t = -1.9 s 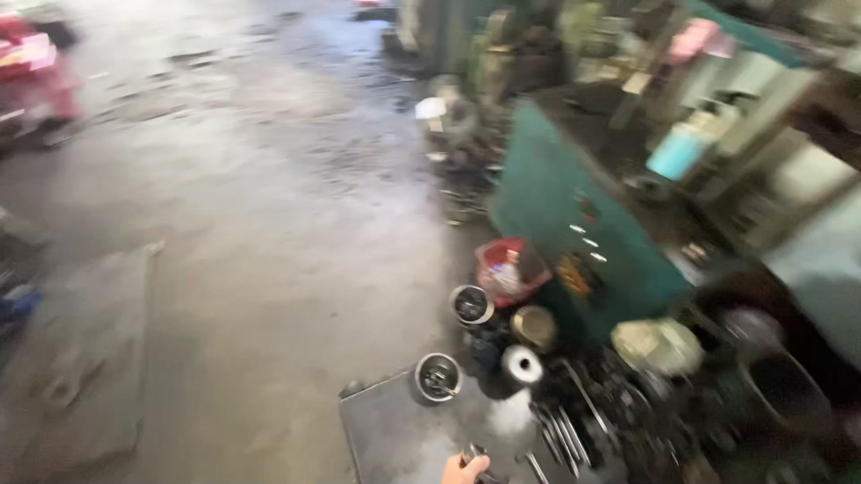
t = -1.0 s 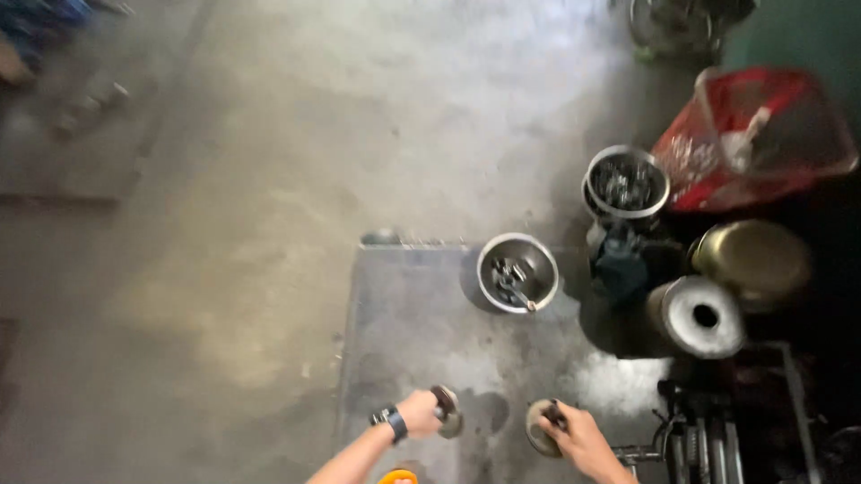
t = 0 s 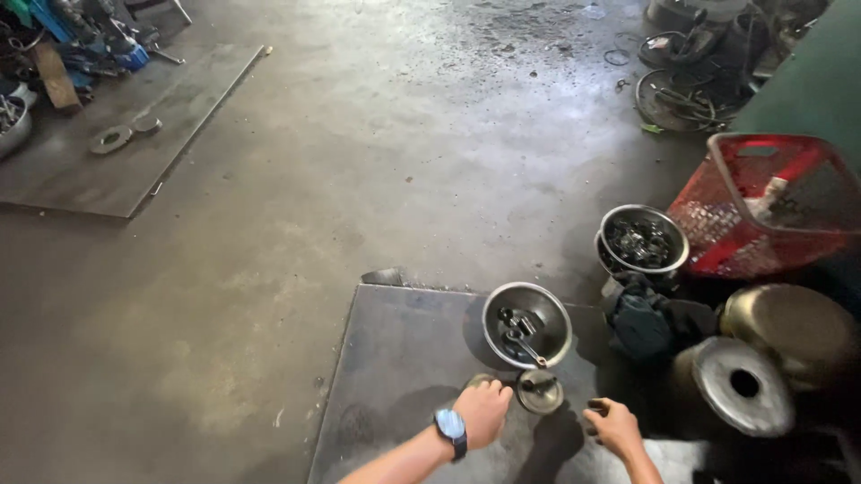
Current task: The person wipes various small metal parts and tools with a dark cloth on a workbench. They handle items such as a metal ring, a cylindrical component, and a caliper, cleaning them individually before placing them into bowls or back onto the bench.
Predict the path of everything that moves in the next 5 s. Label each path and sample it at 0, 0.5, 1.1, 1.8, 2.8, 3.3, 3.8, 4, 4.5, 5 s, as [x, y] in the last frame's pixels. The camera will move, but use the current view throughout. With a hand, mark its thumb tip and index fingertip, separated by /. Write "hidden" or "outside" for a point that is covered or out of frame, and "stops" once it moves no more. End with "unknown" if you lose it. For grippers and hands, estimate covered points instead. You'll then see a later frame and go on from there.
dark green cloth: [642, 320] [642, 320] [631, 313] outside outside outside outside outside outside outside
metal connecting rod: [526, 347] [526, 347] [526, 347] [526, 347] [524, 341] [548, 302] [522, 314] [489, 327] [473, 402] [558, 424]
left hand: [500, 418]/[501, 402] [542, 427]/[540, 418] [495, 448]/[507, 445] [543, 426]/[554, 417] [515, 342]/[530, 336] [549, 304]/[532, 300] [533, 329]/[512, 319] [473, 318]/[474, 319] [467, 406]/[481, 404] [554, 435]/[546, 448]
right hand: [583, 412]/[586, 401] [585, 397]/[584, 395] [626, 351]/[650, 343] outside outside unknown

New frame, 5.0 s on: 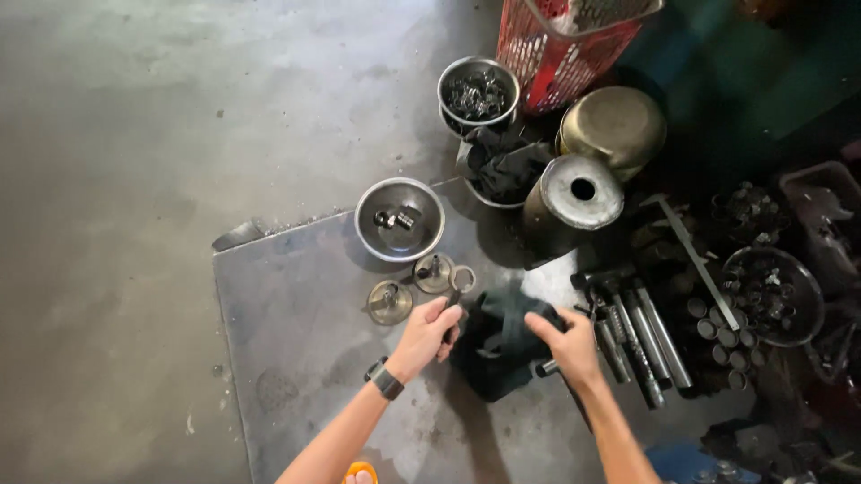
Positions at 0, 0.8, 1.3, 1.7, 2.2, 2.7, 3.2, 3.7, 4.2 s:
dark green cloth: [502, 342] [493, 328] [477, 302] [493, 311] [486, 315] [481, 334] [474, 341] [474, 409] [472, 361]
metal connecting rod: [455, 302] [459, 311] [468, 331] [448, 299] [482, 318] [471, 316] [474, 329] [490, 359] [486, 327]
left hand: [458, 311]/[455, 325] [460, 319]/[457, 333] [473, 337]/[468, 353] [441, 309]/[453, 322] [474, 325]/[474, 322] [465, 328]/[464, 326] [468, 322]/[462, 347] [470, 358]/[474, 341] [471, 348]/[459, 349]
right hand: [534, 317]/[534, 313] [518, 336]/[511, 339] [472, 294]/[474, 296] [522, 298]/[511, 285] [515, 282]/[512, 290] [498, 316]/[523, 273] [498, 320]/[494, 299] [485, 405]/[468, 378] [493, 329]/[492, 312]

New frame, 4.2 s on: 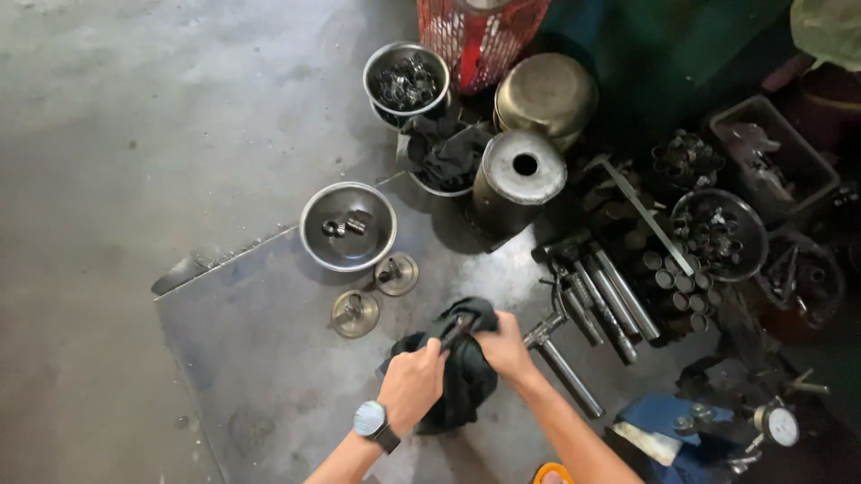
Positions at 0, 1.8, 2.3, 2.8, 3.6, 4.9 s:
dark green cloth: [455, 366] hidden hidden hidden [488, 311] [488, 311]
metal connecting rod: [452, 335] [614, 169] [614, 169] [614, 169] hidden outside
rectangular glass plate: hidden hidden hidden outside [554, 103] [397, 8]
left hand: [447, 356]/[435, 359] [461, 237]/[460, 204] unknown
right hand: [465, 333]/[462, 315] outside outside outside [575, 146]/[548, 98] outside

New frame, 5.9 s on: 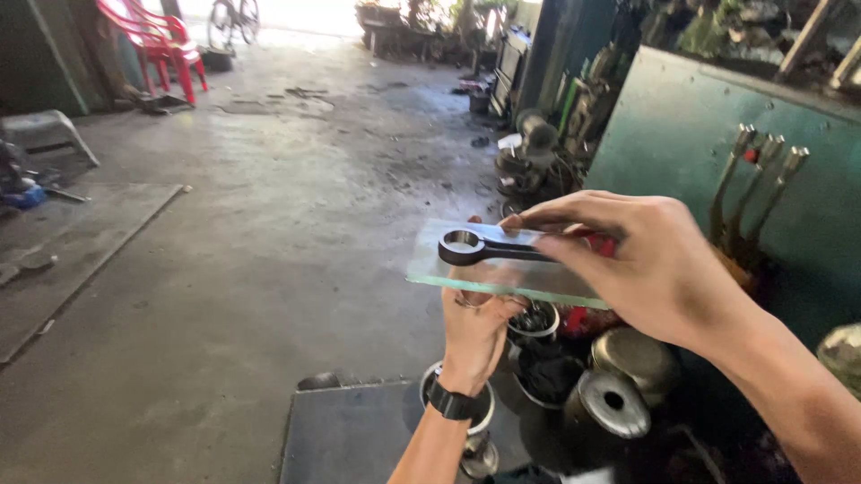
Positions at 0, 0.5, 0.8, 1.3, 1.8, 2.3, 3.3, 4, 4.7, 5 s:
metal connecting rod: [504, 250] [609, 297] [598, 370] [595, 388] [591, 406] stops
rectangular glass plate: [500, 263] [512, 290] [530, 305] [623, 349] outside outside hidden hidden hidden hidden
left hand: [525, 299]/[481, 219] [534, 310]/[497, 257] [559, 331]/[513, 275] [629, 383]/[609, 310] [767, 451]/[749, 361] [596, 432]/[591, 386] [623, 474]/[621, 432] outside unknown
right hand: [546, 248]/[526, 219] [615, 312]/[616, 306] [600, 382]/[602, 379] [665, 352]/[644, 328] outside outside outside outside outside outside

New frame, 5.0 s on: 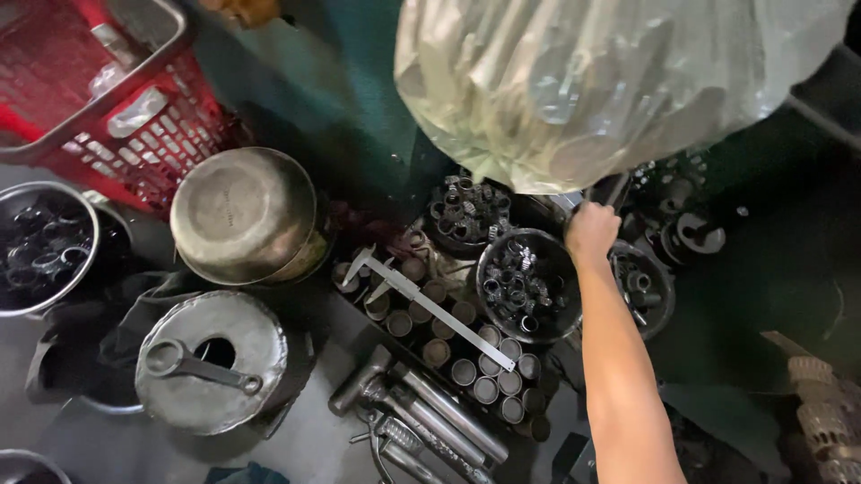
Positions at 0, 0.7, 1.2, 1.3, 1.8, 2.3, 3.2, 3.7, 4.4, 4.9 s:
clear zip bag of small parts: [572, 200] [413, 388] hidden hidden outside outside outside hidden hidden hidden
right hand: [579, 212]/[584, 213] [543, 267]/[549, 258] outside outside outside outside outside outside outside outside

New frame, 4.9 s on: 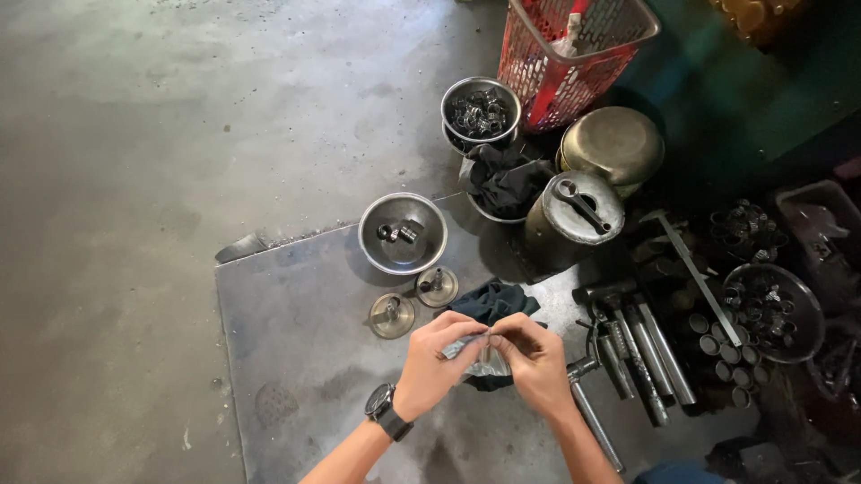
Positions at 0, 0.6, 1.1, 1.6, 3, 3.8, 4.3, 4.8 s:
small cylindrical metal pin: [482, 333] [469, 340] [487, 333] [498, 339] [481, 323] [471, 338] [483, 340] [500, 371]
left hand: [481, 342]/[484, 325] [482, 334]/[481, 325] [484, 343]/[486, 335] [475, 329]/[481, 333] [468, 325]/[478, 321] [459, 324]/[467, 331] [472, 328]/[476, 339] [573, 241]/[585, 226]
right hand: [492, 339]/[492, 335] [491, 338]/[493, 334] [493, 342]/[496, 338] [484, 344]/[484, 337] [492, 335]/[493, 323] [489, 342]/[489, 336] [484, 343]/[481, 322] [501, 375]/[498, 367]

